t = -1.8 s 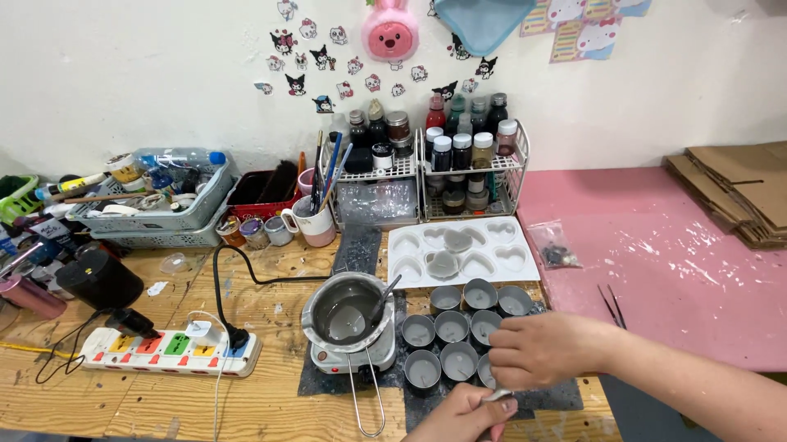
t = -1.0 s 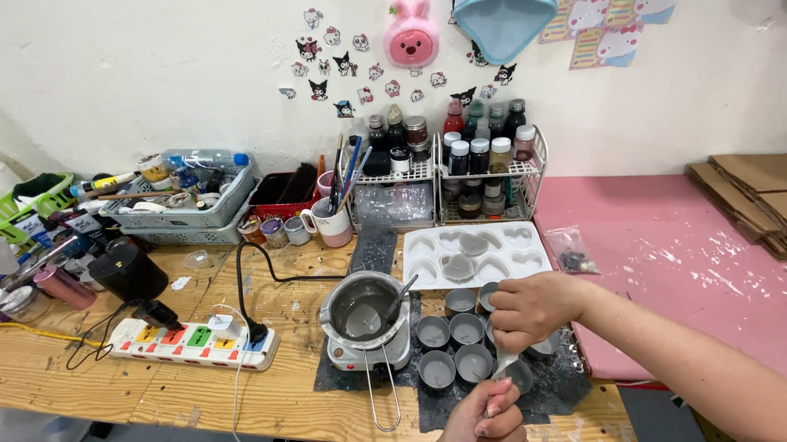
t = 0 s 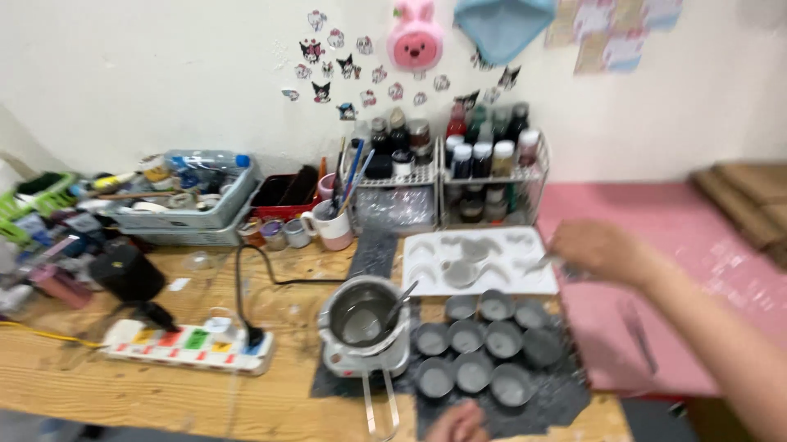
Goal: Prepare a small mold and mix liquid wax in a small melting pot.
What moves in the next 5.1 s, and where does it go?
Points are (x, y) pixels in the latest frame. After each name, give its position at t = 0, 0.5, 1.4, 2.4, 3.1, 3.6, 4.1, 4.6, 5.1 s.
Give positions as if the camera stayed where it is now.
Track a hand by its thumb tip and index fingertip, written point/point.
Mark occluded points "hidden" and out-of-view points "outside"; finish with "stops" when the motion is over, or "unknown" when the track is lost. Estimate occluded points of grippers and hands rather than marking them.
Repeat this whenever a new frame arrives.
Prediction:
small round metal cup: (432, 339) (432, 339) (432, 339) (432, 339) (432, 339) (432, 339) (432, 295) (428, 331) (428, 331)
gray wax piece: (537, 264) (507, 303) (466, 285) (387, 289) (377, 301) stops
gray wax piece: (489, 353) (480, 334) (488, 387) (359, 307) (347, 313) stops
left hand: (474, 408)/(463, 432) (462, 309)/(486, 334) (485, 402)/(498, 365) (347, 309)/(349, 304) (317, 391)/(330, 384) (361, 396)/(390, 390) (360, 394)/(387, 395) stops
right hand: (553, 258)/(552, 252) (514, 289)/(537, 309) (432, 292)/(448, 296) (384, 309)/(373, 288) (405, 259)/(406, 246) (425, 316)/(422, 313) (442, 279)/(443, 276) (422, 302)/(433, 299) (421, 321)/(422, 310)

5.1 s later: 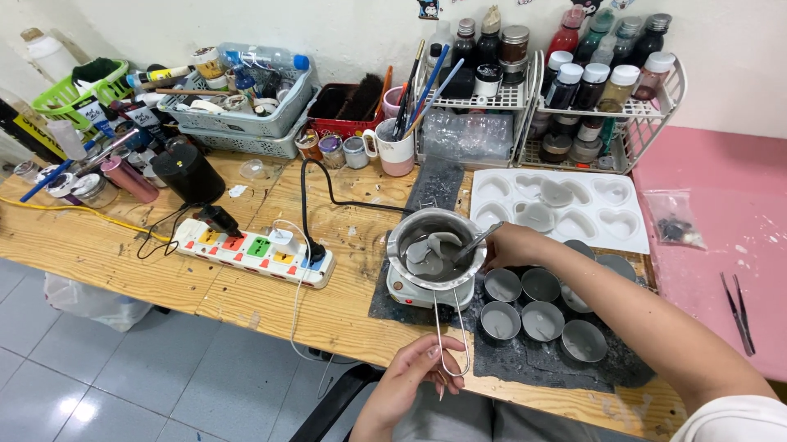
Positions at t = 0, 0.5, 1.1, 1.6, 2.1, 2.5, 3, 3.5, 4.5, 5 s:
small round metal cup: (502, 285) (502, 285) (502, 285) (502, 285) (502, 285) (506, 243) (502, 243) (499, 248) (498, 251) (502, 246)
left hand: (435, 344)/(460, 349) (437, 345)/(462, 350) (440, 345)/(465, 351) (446, 345)/(470, 351) (456, 343)/(479, 341) (454, 342)/(478, 343) (455, 342)/(479, 343) (453, 344)/(478, 345) stops
right hand: (489, 273)/(491, 262) (491, 264)/(495, 259) (505, 254)/(500, 252) (520, 209)/(508, 200) (508, 262)/(512, 253) (522, 234)/(526, 232) (514, 232)/(521, 234) (511, 263)/(506, 258) (508, 277)/(507, 272) (504, 282)/(503, 276)

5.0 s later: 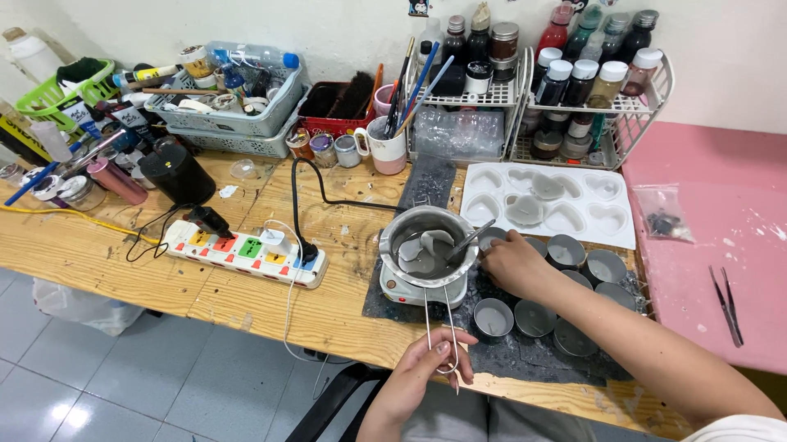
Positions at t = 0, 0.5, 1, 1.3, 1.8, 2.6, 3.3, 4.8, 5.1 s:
metal spoon: (469, 241) (469, 241) (469, 241) (464, 238) (446, 240) (446, 256) (451, 258) (450, 241) (448, 249)
left hand: (446, 343)/(471, 343) (444, 343)/(467, 334) (455, 341)/(477, 341) (455, 317)/(473, 314) (452, 313)/(465, 328) (456, 315)/(469, 331) stops
right hand: (495, 277)/(493, 270) (512, 276)/(504, 265) (471, 237)/(470, 218) (482, 228)/(481, 223) (466, 244)/(456, 238) (470, 266)/(463, 254) (480, 254)/(471, 246) (481, 252)/(466, 240) (481, 250)/(468, 240)

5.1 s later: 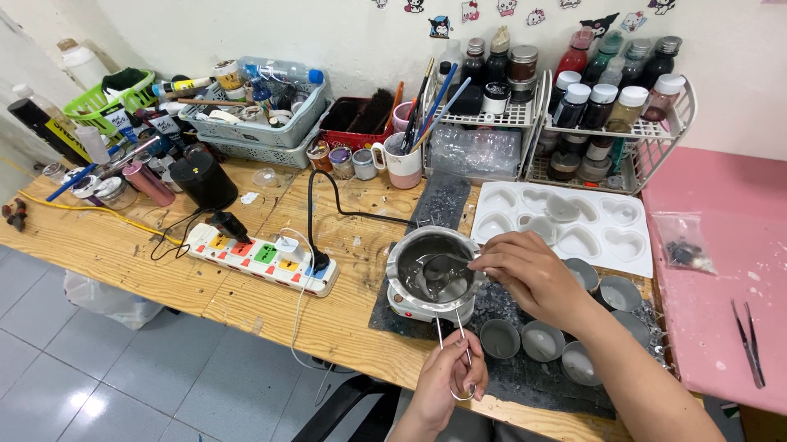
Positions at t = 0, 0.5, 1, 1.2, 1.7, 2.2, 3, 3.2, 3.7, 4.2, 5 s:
metal spoon: (455, 271) (451, 259) (462, 264) (453, 264) (457, 257) (473, 255) (465, 268) (469, 268) (462, 256) (465, 260) (469, 266)
right hand: (487, 276)/(474, 265) (481, 272)/(468, 260) (484, 267)/(478, 258) (476, 272)/(465, 262) (482, 269)/(473, 259) (499, 242)/(487, 244) (489, 269)/(485, 265) (490, 253)/(481, 257) (504, 254)/(496, 252) (489, 267)/(481, 255) (489, 263)/(483, 257)

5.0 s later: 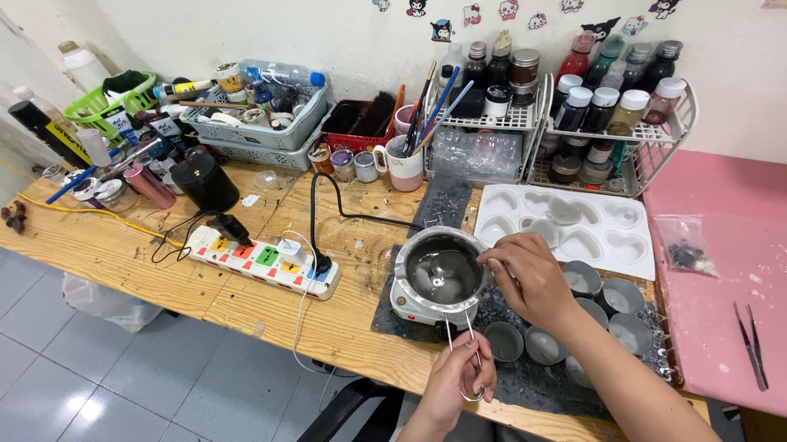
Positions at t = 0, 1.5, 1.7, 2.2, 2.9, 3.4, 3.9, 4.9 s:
metal spoon: (470, 266) (466, 282) (459, 263) (461, 259) (455, 272) (454, 267) (458, 272) (469, 255)
right hand: (490, 264)/(484, 258) (487, 279)/(482, 273) (484, 277)/(473, 263) (488, 276)/(476, 262) (477, 280)/(465, 268) (480, 278)/(467, 265) (482, 278)/(473, 267) (507, 242)/(497, 242)

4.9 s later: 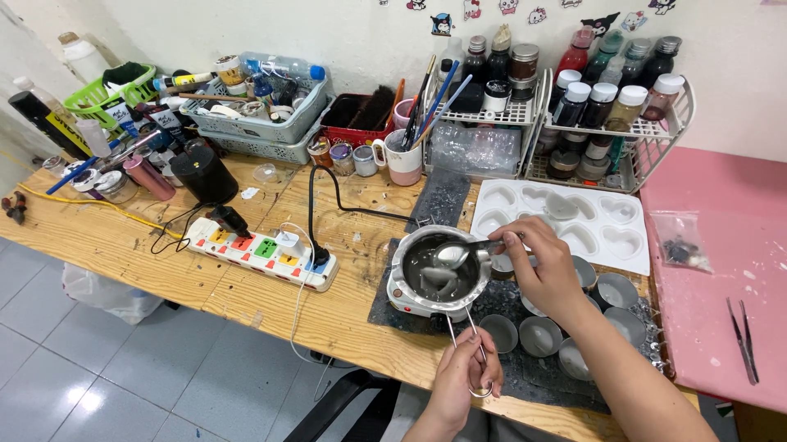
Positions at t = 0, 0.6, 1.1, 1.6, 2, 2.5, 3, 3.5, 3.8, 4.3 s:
metal spoon: (469, 249) (462, 260) (456, 274) (452, 268) (452, 260) (451, 263) (463, 259) (464, 254) (472, 269) (454, 269)
right hand: (506, 237)/(496, 237) (493, 273)/(481, 264) (484, 273)/(479, 267) (481, 273)/(475, 267) (480, 267)/(469, 255) (478, 270)/(469, 261) (486, 259)/(478, 249) (484, 259)/(481, 254) (491, 250)/(485, 254) (479, 272)/(474, 267)

